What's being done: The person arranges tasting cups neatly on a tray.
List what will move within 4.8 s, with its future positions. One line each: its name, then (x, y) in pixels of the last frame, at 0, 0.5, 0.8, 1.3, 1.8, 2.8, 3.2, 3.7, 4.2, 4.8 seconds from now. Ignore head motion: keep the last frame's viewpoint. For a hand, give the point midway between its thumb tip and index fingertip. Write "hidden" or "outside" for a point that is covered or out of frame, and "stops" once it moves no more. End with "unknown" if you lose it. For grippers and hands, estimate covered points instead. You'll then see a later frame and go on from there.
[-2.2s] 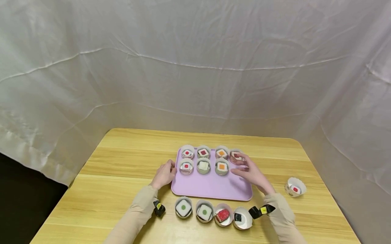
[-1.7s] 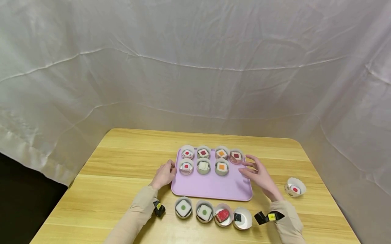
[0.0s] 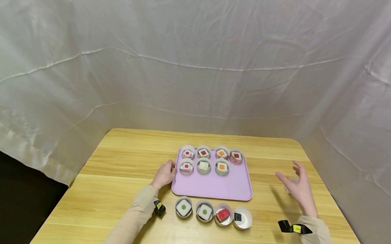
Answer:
white cup with red-dot sushi: (294, 186) (294, 186) (294, 186) (294, 186) (294, 186) (295, 185) (294, 184) (288, 180) (284, 176) (278, 171)
right hand: (288, 167) (293, 171) (295, 176) (296, 178) (296, 180) (298, 182) (298, 180) (292, 178) (287, 174) (280, 169)

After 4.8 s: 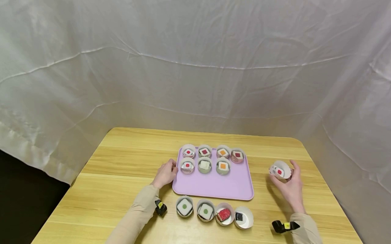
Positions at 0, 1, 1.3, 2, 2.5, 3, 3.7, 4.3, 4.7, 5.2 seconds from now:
white cup with red-dot sushi: (280, 171) (266, 167) (262, 168) (253, 166) (247, 167) (245, 167) (243, 167) (239, 167) stops
right hand: (282, 168) (265, 165) (261, 165) (253, 165) (247, 165) (245, 165) (243, 165) (243, 166) (252, 173) (251, 179)

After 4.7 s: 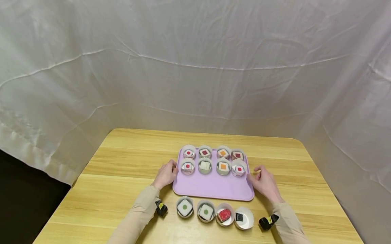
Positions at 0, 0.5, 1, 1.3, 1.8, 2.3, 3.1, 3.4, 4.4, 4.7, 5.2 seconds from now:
gray cup with green-dot sushi: (185, 207) (185, 207) (185, 207) (185, 207) (185, 207) (185, 207) (185, 208) (185, 207) (185, 203) (185, 196) (185, 189)
left hand: (178, 167) (179, 167) (178, 166) (179, 167) (188, 178) (192, 200) (193, 211) (192, 210) (190, 204) (190, 198) (189, 189)

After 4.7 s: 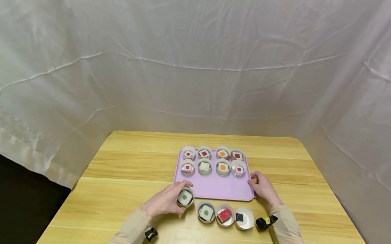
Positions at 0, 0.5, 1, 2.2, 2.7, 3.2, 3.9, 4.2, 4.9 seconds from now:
gray cup with green-dot sushi: (185, 197) (185, 190) (185, 185) stops
left hand: (190, 199) (189, 190) (190, 184) (190, 182) (190, 182) (189, 181) (191, 183) (195, 186) (199, 196)

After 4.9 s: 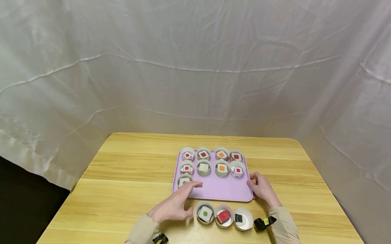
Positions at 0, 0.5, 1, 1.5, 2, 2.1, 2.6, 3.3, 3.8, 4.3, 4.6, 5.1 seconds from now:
gray cup with green-dot sushi: (205, 213) (205, 213) (205, 213) (205, 213) (205, 214) (205, 213) (205, 214) (205, 213) (204, 210) (205, 210) (206, 210) (205, 202)
left hand: (198, 197) (201, 206) (204, 209) (208, 211) (210, 211) (210, 211) (210, 211) (209, 208) (208, 205) (210, 206) (211, 206) (209, 197)

